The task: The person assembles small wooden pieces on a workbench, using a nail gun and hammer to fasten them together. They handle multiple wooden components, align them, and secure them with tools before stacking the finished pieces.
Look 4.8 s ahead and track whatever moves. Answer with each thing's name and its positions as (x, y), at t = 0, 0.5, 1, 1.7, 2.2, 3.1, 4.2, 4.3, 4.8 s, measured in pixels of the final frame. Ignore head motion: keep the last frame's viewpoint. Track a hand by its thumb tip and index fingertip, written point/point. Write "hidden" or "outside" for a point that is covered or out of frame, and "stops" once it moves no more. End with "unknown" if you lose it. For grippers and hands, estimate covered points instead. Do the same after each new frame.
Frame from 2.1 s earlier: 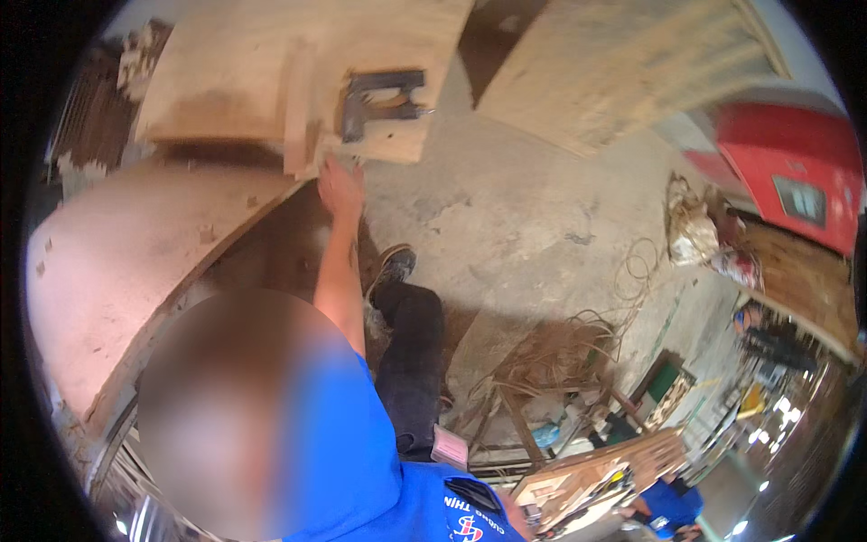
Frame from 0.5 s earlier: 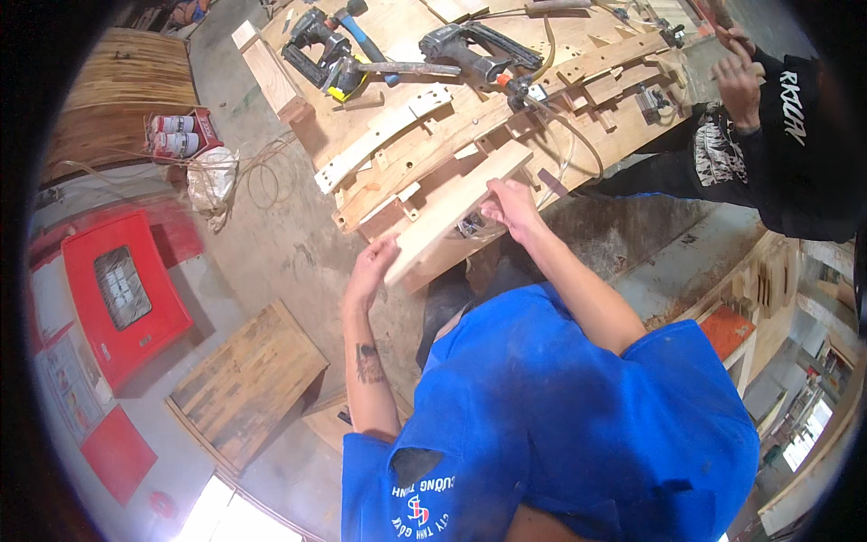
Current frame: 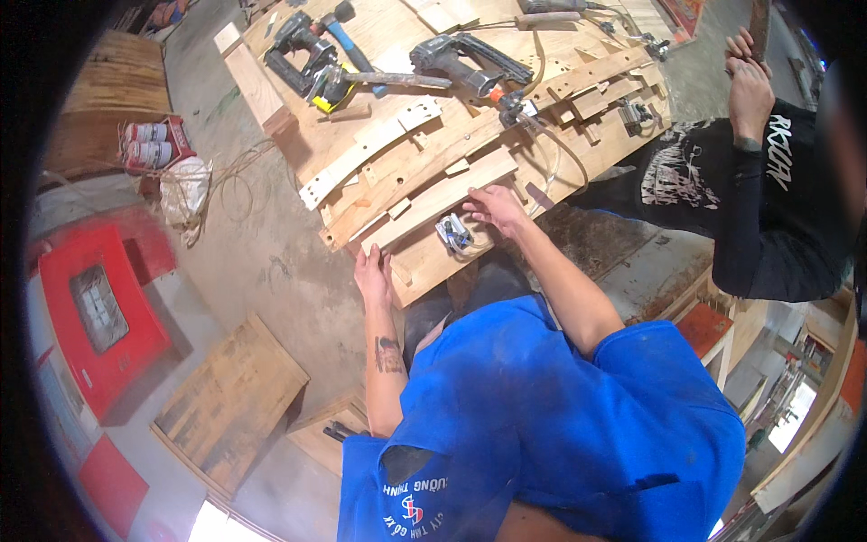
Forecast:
small glued wooden block: hidden hidden (426, 19) (426, 19) (426, 19) (419, 202) (390, 202) (369, 221) outside
small glued wooden block: hidden hidden (463, 10) (449, 3) outside (433, 202) (463, 200) (431, 192) (369, 229)
left hand: (371, 242)/(372, 236) (382, 245)/(366, 251) (396, 250)/(361, 244) (399, 158)/(389, 162) (410, 156)/(390, 150) (450, 261)/(373, 208) (355, 322)/(364, 260) (347, 339)/(351, 284) outside
right hand: (469, 187)/(468, 195) (469, 179)/(467, 194) (468, 179)/(466, 195) (429, 23)/outside (435, 15)/outside (409, 192)/(426, 148) (493, 150)/(430, 179) (454, 142)/(399, 179) (367, 171)/(334, 221)

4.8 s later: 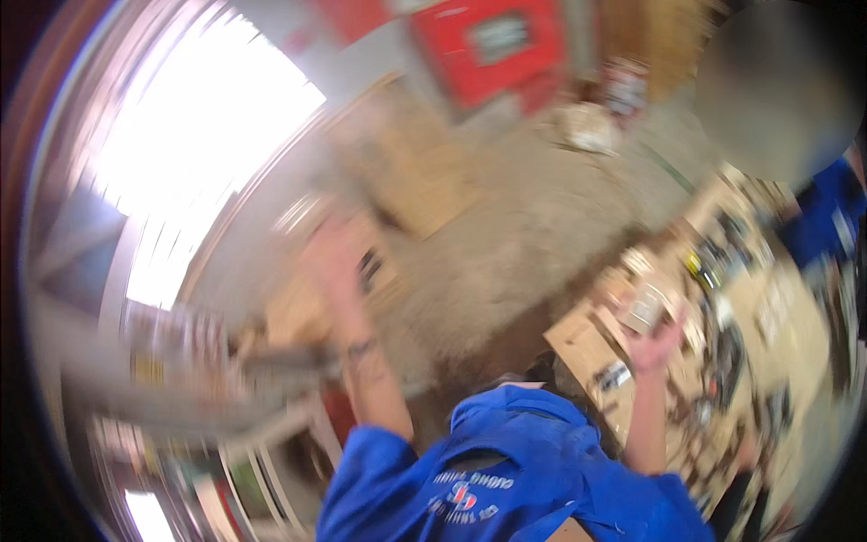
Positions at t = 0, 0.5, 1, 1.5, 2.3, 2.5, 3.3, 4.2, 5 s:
small glued wooden block: (303, 220) (531, 288) (606, 302) (583, 300) (598, 313) (600, 313) (611, 305) (605, 302) (579, 312)
small glued wooden block: (645, 308) (629, 345) (667, 370) (682, 373) (684, 363) (686, 353) (695, 398) (690, 393) (691, 418)
left hand: (294, 224)/(323, 202) (539, 272)/(552, 293) (629, 291)/(643, 316) (600, 289)/(616, 306) (624, 305)/(641, 324) (622, 302)/(642, 320) (637, 297)/(663, 308) (656, 349)/(642, 291) (605, 339)/(587, 306)
right hand: (683, 303)/(647, 283) (660, 343)/(640, 318) (685, 379)/(683, 350) (697, 379)/(699, 349) (699, 372)/(691, 344) (701, 364)/(692, 336) (707, 413)/(704, 382) (702, 406)/(696, 379) (703, 428)/(699, 403)

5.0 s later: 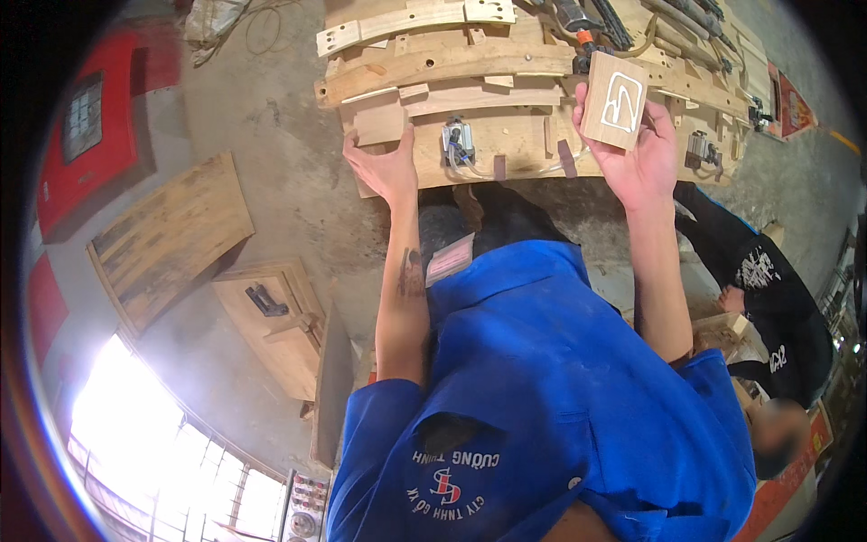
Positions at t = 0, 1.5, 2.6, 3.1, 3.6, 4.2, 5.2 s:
small glued wooden block: (375, 118) (373, 123) (351, 125) (339, 132) (374, 109) (377, 104) (384, 106)
small glued wooden block: (615, 102) (568, 93) (589, 104) (600, 102) (612, 118) (589, 114) (548, 109)
left hand: (411, 126)/(353, 130) (342, 125)/(370, 129) (347, 138)/(338, 125) (314, 151)/(337, 127) (406, 116)/(363, 111) (413, 108)/(374, 102) (532, 177)/(471, 71)
right hand: (647, 103)/(606, 76) (598, 85)/(561, 66) (618, 101)/(576, 85) (628, 98)/(589, 80) (642, 110)/(608, 94) (617, 102)/(579, 93) (589, 93)/(542, 84)

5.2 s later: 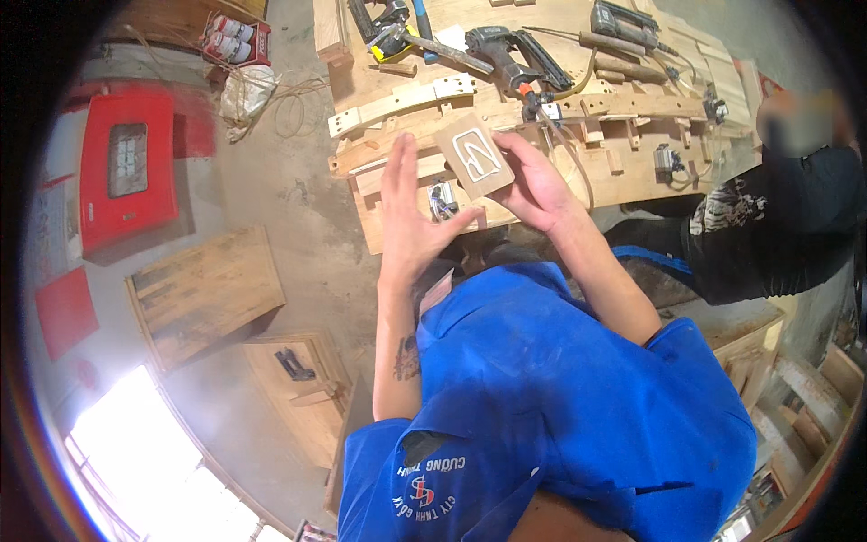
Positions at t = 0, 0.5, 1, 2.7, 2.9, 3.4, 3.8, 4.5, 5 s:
small glued wooden block: (474, 156) (462, 134) (471, 135) (498, 158) (497, 156) (505, 156) (505, 156) (476, 137) (508, 151)
left hand: (470, 209)/(407, 139) (413, 146)/(470, 127) (429, 131)/(481, 118) (378, 212)/(374, 217) (377, 210)/(366, 214) (379, 207)/(364, 193) (378, 205)/(368, 194) (386, 203)/(370, 190) (384, 200)/(369, 190)
right hand: (499, 134)/(468, 139) (514, 186)/(507, 138) (500, 172)/(494, 109) (513, 172)/(489, 156) (513, 174)/(489, 155) (524, 172)/(495, 155) (515, 179)/(495, 156) (482, 124)/(491, 100) (505, 157)/(507, 176)

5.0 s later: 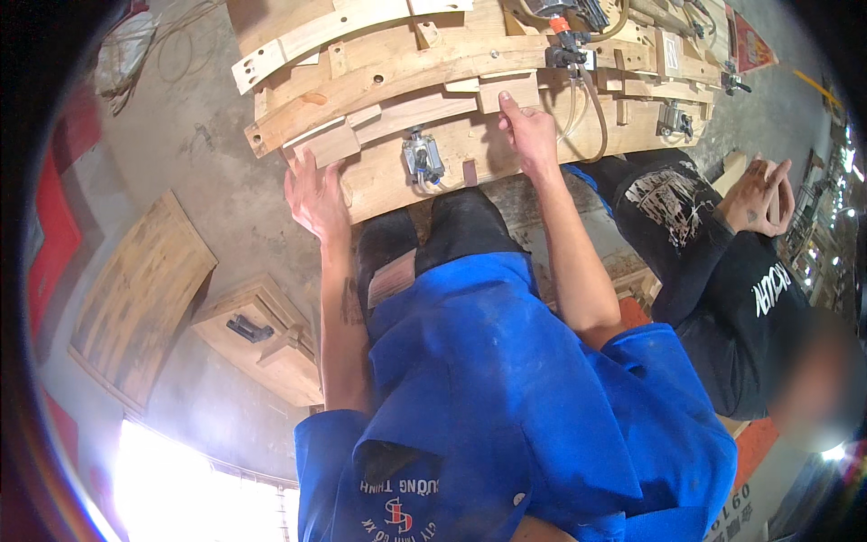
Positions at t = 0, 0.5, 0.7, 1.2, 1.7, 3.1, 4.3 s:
gray pneumatic nail gun with hose: (562, 9) (562, 9) outside (680, 92) (559, 151) (601, 190) (564, 146)
left hand: (334, 162)/(309, 152) (338, 164)/(308, 147) (349, 169)/(290, 149) (488, 136)/(486, 118) (497, 118)/(495, 99) (494, 126)/(488, 101) (490, 116)/(482, 110)
right hand: (503, 98)/(502, 120) (487, 94)/(496, 114) outside (677, 77)/(674, 84) (542, 182)/(550, 161) (560, 206)/(569, 185) (551, 169)/(554, 168)

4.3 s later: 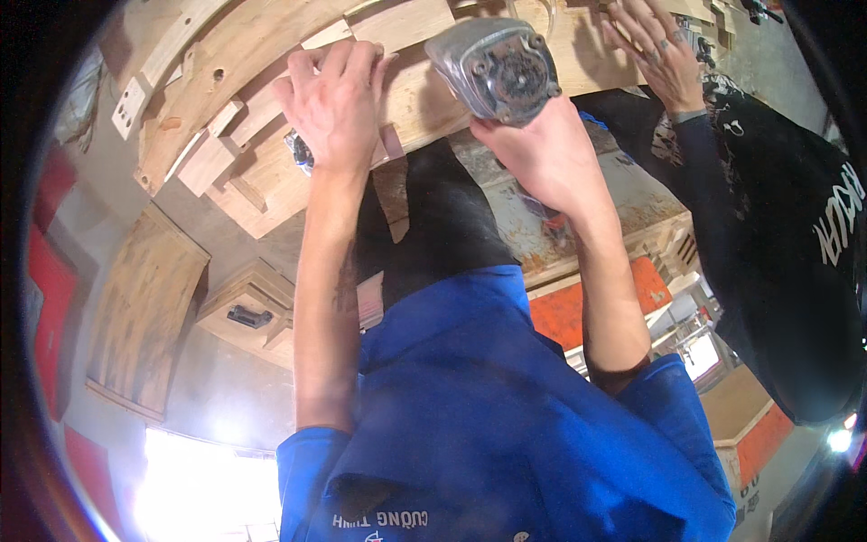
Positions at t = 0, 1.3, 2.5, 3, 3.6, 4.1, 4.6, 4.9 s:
small glued wooden block: (205, 163) (205, 163) (205, 163) (205, 163) (205, 163) (220, 154) stops
gray pneumatic nail gun with hose: (499, 75) (464, 45) (607, 309) (312, 184) (321, 183) (300, 188) (281, 174) (273, 174)
left hand: (387, 57)/(370, 53) (411, 87)/(451, 89) (431, 194)/(459, 166) (279, 205)/(309, 191) (251, 201)/(225, 188) (238, 175)/(214, 162) (244, 176)/(221, 159) (241, 181)/(224, 159)
right hand: (477, 113)/(487, 110) (427, 108)/(427, 86) (477, 235)/(479, 201) (274, 259)/(279, 230) (264, 245)/(279, 223) (252, 254)/(268, 221) (239, 241)/(244, 212) (231, 235)/(240, 208)

